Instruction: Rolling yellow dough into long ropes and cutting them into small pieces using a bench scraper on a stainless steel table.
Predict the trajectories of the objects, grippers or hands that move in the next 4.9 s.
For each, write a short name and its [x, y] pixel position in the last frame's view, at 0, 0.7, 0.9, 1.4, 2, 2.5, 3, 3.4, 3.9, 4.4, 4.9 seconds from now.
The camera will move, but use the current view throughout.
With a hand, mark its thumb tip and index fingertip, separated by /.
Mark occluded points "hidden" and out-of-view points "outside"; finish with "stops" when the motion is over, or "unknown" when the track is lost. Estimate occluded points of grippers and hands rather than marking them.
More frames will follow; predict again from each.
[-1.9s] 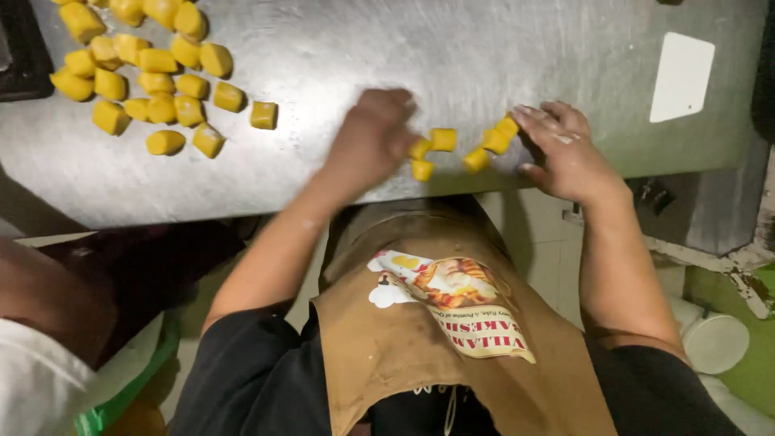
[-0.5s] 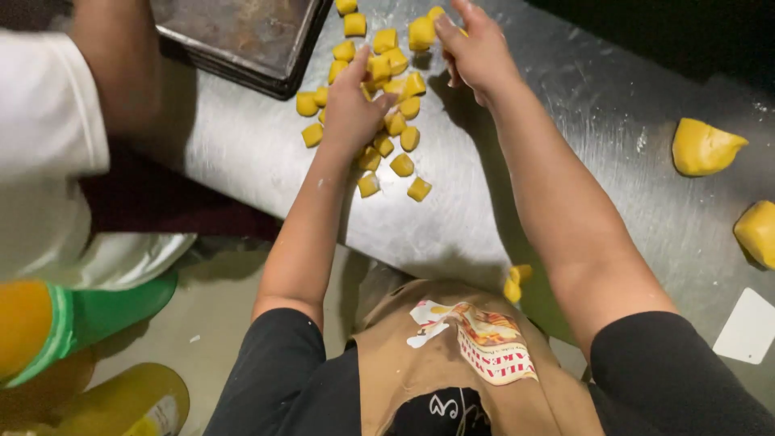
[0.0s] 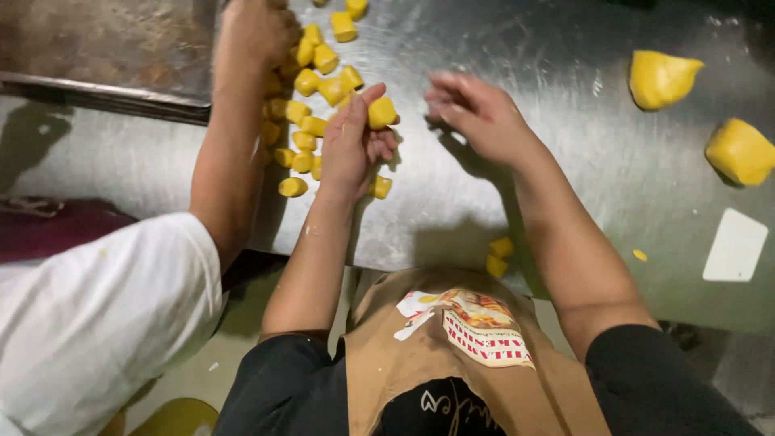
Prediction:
white bench scraper: [735, 246] [735, 246] [735, 246] [735, 246] [712, 234] [577, 238] [556, 217] [675, 242] [766, 288] [772, 265] [772, 265]
large yellow dough portion: [741, 153] [741, 153] [741, 153] [741, 153] [741, 153] [741, 153] [741, 153] [741, 153] [741, 153] [751, 157] [624, 206]
small yellow dough piece: [383, 113] [480, 190] [480, 190] [480, 190] [547, 221] [535, 230] [543, 228] [382, 185] hidden hidden hidden
small yellow dough piece: [496, 265] [507, 267] [486, 279] hidden hidden hidden hidden hidden hidden hidden hidden
small yellow dough piece: [501, 247] [515, 256] [515, 246] hidden hidden hidden hidden hidden hidden hidden hidden
left hand: [362, 101]/[381, 91] [514, 280]/[485, 255] [490, 273]/[482, 259] [446, 157]/[434, 136] [546, 231]/[548, 219] [546, 242]/[538, 225] [545, 240]/[538, 236] [454, 179]/[451, 159] [634, 248]/[630, 243] [768, 190]/outside [639, 246]/[642, 173]
right hand: [444, 110]/[436, 78] [525, 253]/[502, 243] [507, 254]/[502, 235] [677, 213]/[733, 212] [718, 236]/[729, 232] [589, 247]/[599, 241] [569, 231]/[579, 224] [688, 242]/[698, 230] [773, 285]/outside outside [649, 207]/[656, 177]

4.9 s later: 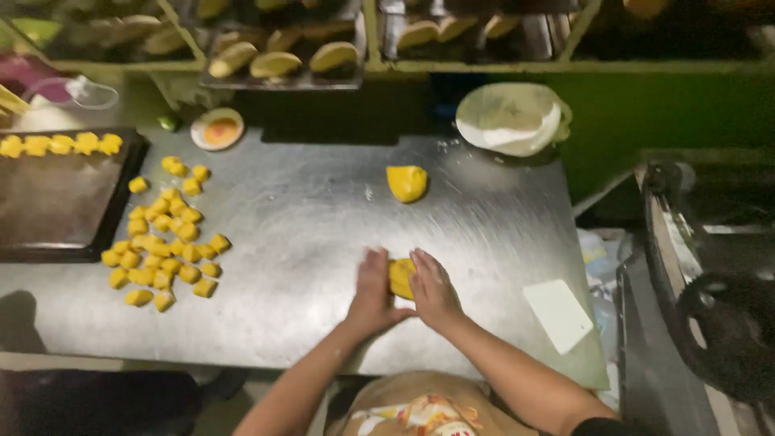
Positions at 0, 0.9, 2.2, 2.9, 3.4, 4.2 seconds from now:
large yellow dough portion: [402, 277] hidden [384, 306] [397, 278] [398, 334] [384, 316]
left hand: [418, 309]/[389, 248] [394, 296]/[399, 280] [396, 294]/[388, 264] [394, 260]/[371, 233] [386, 385]/[374, 340] [358, 343]/[348, 303]
right hand: [410, 274]/[410, 250] [399, 278]/[410, 276] [399, 327]/[397, 289] [401, 262]/[415, 233] [427, 372]/[437, 332] [367, 332]/[388, 299]

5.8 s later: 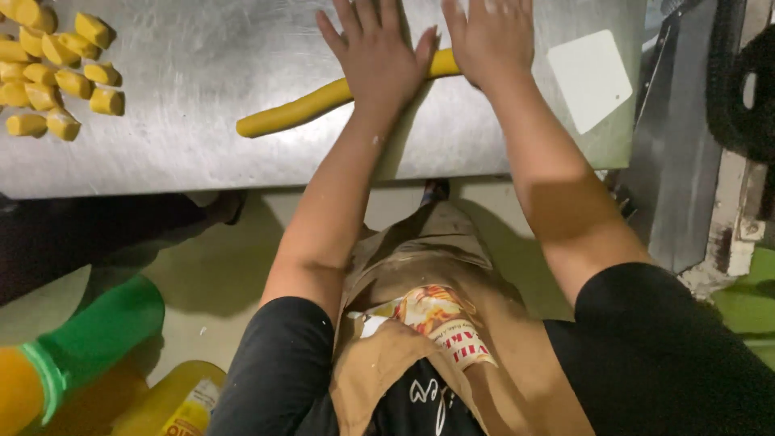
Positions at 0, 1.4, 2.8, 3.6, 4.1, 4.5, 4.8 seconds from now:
white bench scraper: [590, 80] [590, 80] [569, 82] [476, 140] [246, 121] [230, 108] [245, 76]
large yellow dough portion: [375, 82] [320, 93] [395, 101] [314, 107] [271, 100] [263, 90] [266, 80]
left hand: [434, 35]/outside [293, 110]/[258, 43] [508, 100]/[507, 73] [283, 126]/[267, 105] [243, 134]/[237, 113] [239, 131]/[231, 109] [213, 142]/[217, 111]

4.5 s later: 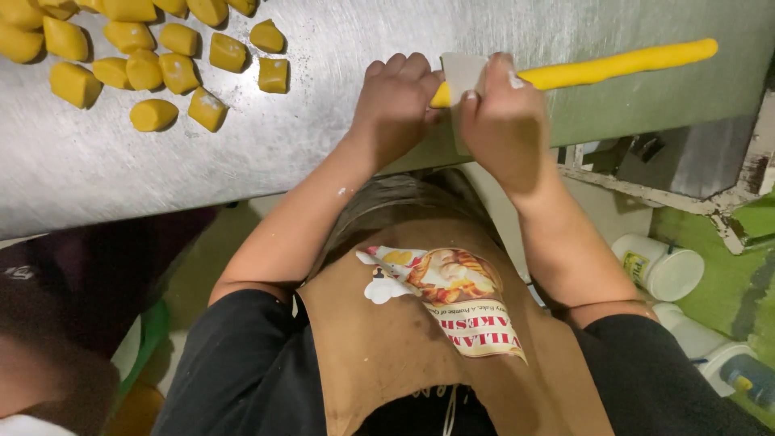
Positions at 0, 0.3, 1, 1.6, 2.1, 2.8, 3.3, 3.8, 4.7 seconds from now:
white bench scraper: [464, 91] [513, 54] [514, 63] [539, 47] [585, 51] hidden hidden [695, 36] hidden
large yellow dough portion: [569, 74] [608, 65] [593, 73] [637, 60] [637, 60] [637, 60] [637, 60] [637, 60] hidden
left hand: [436, 114]/[432, 89] [417, 130]/[421, 93] [473, 119]/[465, 71] [491, 113]/[485, 90] [517, 110]/[510, 78] [564, 96]/[565, 58] [573, 97]/[572, 68] [589, 71]/[588, 31] [622, 95]/[626, 61]
right hand: [476, 84]/[489, 73] [517, 49]/[532, 23] [524, 62]/[534, 52] [556, 19]/[565, 42] [604, 19]/[605, 40] [613, 20]/[612, 26] [658, 1]/[652, 19] [743, 9]/[719, 18] unknown

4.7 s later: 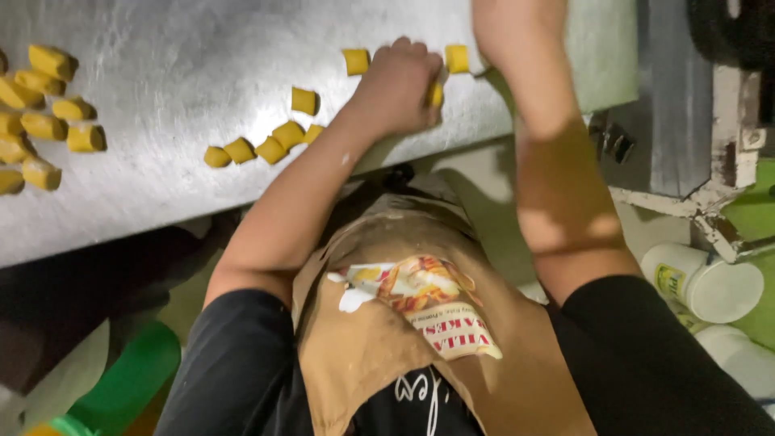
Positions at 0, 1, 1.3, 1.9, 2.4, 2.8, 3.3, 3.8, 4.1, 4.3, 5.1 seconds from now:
white bench scraper: hidden [566, 4] outside outside outside stops
left hand: [438, 105]/[430, 71] [493, 86]/[487, 37] [503, 47]/[506, 25] [425, 58]/[419, 30] [342, 65]/[370, 59] outside [303, 158]/[286, 121] [316, 96]/[307, 70] [84, 108]/[58, 113] outside [112, 89]/[110, 63]

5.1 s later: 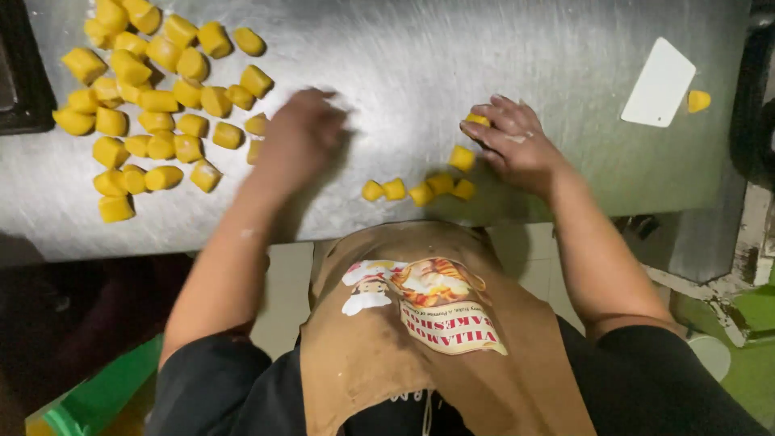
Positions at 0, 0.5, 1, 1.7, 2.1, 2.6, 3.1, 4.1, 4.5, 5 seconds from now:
small yellow dough piece: [461, 157] [458, 154] [296, 33] hidden hidden hidden hidden hidden hidden hidden
left hand: [329, 122]/[327, 97] [449, 189]/[439, 165] [271, 49]/[245, 28] [388, 203]/[391, 161] [405, 205]/[400, 178] [56, 5]/[36, 4] outside/[42, 11] [290, 219]/[280, 216] [213, 255]/[204, 250] [138, 276]/[133, 268]
right hand: [482, 155]/[469, 122] [466, 173]/[453, 139] [277, 58]/[261, 5] [456, 207]/[455, 180] [419, 205]/[414, 177] [168, 5]/outside outside unknown

